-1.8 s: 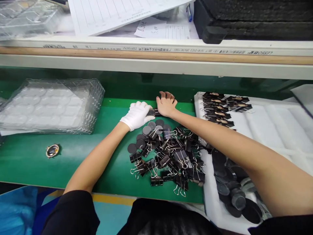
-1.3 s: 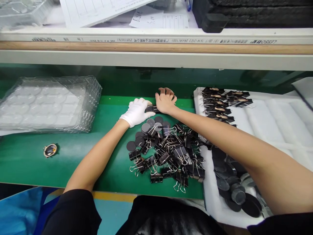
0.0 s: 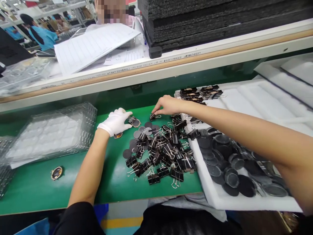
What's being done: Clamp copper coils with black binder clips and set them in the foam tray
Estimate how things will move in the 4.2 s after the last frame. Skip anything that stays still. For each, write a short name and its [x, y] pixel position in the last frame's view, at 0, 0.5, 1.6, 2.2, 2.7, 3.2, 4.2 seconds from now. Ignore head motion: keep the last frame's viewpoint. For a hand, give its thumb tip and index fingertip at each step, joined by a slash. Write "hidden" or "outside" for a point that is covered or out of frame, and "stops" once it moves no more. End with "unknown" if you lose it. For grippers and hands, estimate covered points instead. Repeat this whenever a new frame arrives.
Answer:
copper coil with black disc: [136, 123] [139, 120] [143, 119] [143, 119] [144, 118] [143, 116] [214, 98]
black binder clip: [131, 120] [133, 120] [138, 120] [139, 120] [140, 119] [137, 117] [207, 100]
black binder clip: [155, 116] [146, 117] [150, 118] [152, 117] [152, 116] [149, 114] [220, 97]
left hand: [131, 124]/[132, 113] [138, 124]/[135, 118] [142, 124]/[140, 119] [143, 123]/[141, 117] [144, 123]/[142, 117] [134, 104]/[137, 119] [105, 123]/[104, 117]
right hand: [156, 113]/[152, 113] [143, 100]/[140, 100] [146, 102]/[145, 102] [146, 103]/[146, 102] [146, 103]/[146, 102] [149, 119]/[147, 112] [219, 100]/[216, 96]

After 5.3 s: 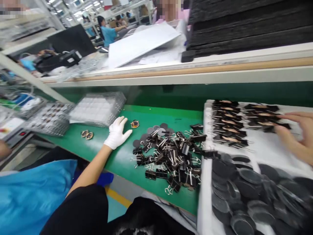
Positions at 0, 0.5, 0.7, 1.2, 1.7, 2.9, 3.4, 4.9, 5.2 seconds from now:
copper coil: [134, 124] [134, 124] [134, 124] [134, 124] hidden [153, 121] [152, 120] [158, 117] [158, 116]
black round disc: hidden hidden hidden hidden [256, 172] [218, 140] [155, 119] [159, 117] [159, 116]
copper coil: [89, 136] [89, 135] hidden hidden hidden [133, 120] stops
left hand: [130, 129]/[127, 119] [94, 134]/[92, 130] [117, 145]/[117, 134] [142, 130]/[149, 119] [147, 129]/[156, 126] [156, 125]/[157, 118] [156, 124]/[156, 119] [161, 123]/[162, 112] [160, 121]/[162, 110]

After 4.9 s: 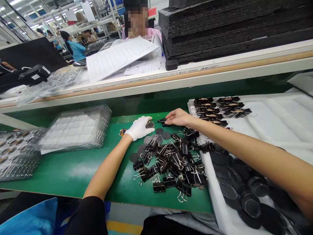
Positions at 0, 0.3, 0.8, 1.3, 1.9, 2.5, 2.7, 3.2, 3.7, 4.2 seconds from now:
copper coil: [150, 125] [150, 123] [151, 124] [152, 124] [156, 125] [158, 124] [158, 124] [156, 123] [154, 126] [155, 124]
black round disc: [150, 124] [151, 123] [151, 123] [152, 123] [156, 124] [158, 124] [158, 124] [156, 123] [154, 125] [155, 123]
black binder clip: [163, 121] [163, 121] [163, 123] [164, 123] [164, 124] [165, 123] [164, 123] [161, 120] [152, 121] [150, 124]
black binder clip: hidden hidden hidden hidden hidden hidden hidden hidden [177, 137] [161, 122]
left hand: [154, 130]/[152, 119] [153, 128]/[152, 117] [153, 127]/[153, 114] [154, 129]/[153, 118] [158, 130]/[155, 116] [162, 129]/[158, 115] [162, 129]/[158, 115] [161, 126]/[157, 114] [149, 122]/[156, 119] [155, 128]/[151, 121]
right hand: [164, 123]/[166, 120] [163, 122]/[163, 119] [163, 121]/[166, 123] [157, 107]/[160, 105] [165, 110]/[165, 106] [166, 109]/[166, 107] [167, 109]/[166, 107] [164, 108]/[166, 111] [175, 136]/[178, 138] [166, 119]/[163, 122]

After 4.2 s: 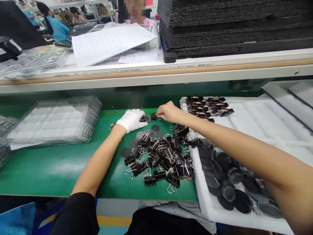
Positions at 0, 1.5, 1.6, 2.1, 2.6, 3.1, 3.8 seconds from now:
copper coil: [147, 119] [148, 120] [148, 119] [152, 122] [155, 120] [155, 119] [167, 121]
black round disc: [147, 118] [147, 119] [147, 118] [151, 121] [153, 120] [153, 119] [173, 121]
black binder clip: [142, 119] [143, 120] [143, 120] [147, 123] [150, 121] [151, 121] [161, 122]
black binder clip: [154, 117] [157, 119] [157, 119] [159, 119] [160, 118] [160, 118] [178, 121]
left hand: [147, 123]/[143, 116] [146, 124]/[145, 117] [146, 123]/[145, 117] [150, 126]/[147, 120] [152, 125]/[151, 118] [154, 125]/[152, 117] [175, 126]/[168, 127]
right hand: [159, 115]/[156, 117] [151, 101]/[152, 103] [150, 103]/[151, 103] [157, 105]/[159, 101] [159, 104]/[160, 102] [157, 104]/[159, 101] [180, 127]/[178, 123]

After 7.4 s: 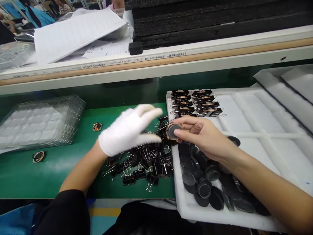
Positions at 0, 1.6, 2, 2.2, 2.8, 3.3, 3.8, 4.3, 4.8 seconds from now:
copper coil: [174, 131] [207, 151] [206, 157] [199, 155] [194, 132] [198, 142] [192, 143] [224, 132] [190, 123]
black round disc: [175, 131] [183, 145] [186, 152] [188, 152] [190, 131] [193, 142] [189, 142] [223, 128] [190, 120]
black binder clip: hidden hidden [161, 141] [168, 143] [170, 135] [177, 144] [177, 146] [210, 142] [195, 133]
right hand: [172, 132]/[170, 125] [184, 146]/[179, 140] [186, 154]/[180, 150] [186, 157]/[178, 152] [189, 135]/[180, 125] [191, 146]/[185, 137] [185, 145]/[182, 138] [213, 129]/[204, 127] [184, 125]/[185, 121]

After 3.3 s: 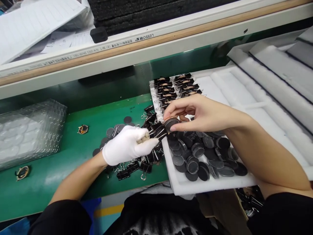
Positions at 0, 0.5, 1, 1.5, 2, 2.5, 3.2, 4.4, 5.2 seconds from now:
copper coil: [171, 123] [168, 125] [191, 106] [166, 106] [167, 108] [160, 131] [160, 136] [170, 128] [160, 126]
black round disc: [172, 125] [168, 125] [191, 105] [167, 105] [167, 109] [160, 133] [161, 138] [170, 129] hidden
black binder clip: [159, 131] [159, 132] [183, 121] [173, 116] [172, 120] [150, 123] [171, 129] [181, 122] hidden
black binder clip: hidden hidden hidden hidden hidden hidden [149, 136] [162, 138] [151, 129]
left hand: [154, 140]/[138, 146] [155, 140]/[138, 146] [87, 118]/[85, 121] [93, 132]/[89, 124] [116, 126]/[113, 129] [136, 119]/[143, 112] [153, 143]/[132, 142] [156, 146]/[137, 150] [147, 123]/[144, 150]
right hand: [170, 129]/[164, 122] [165, 129]/[162, 123] [181, 107]/[178, 108] [161, 110]/[164, 107] [162, 119]/[160, 109] [160, 140]/[154, 133] [163, 142]/[155, 139] [169, 135]/[166, 131] [162, 130]/[155, 128]

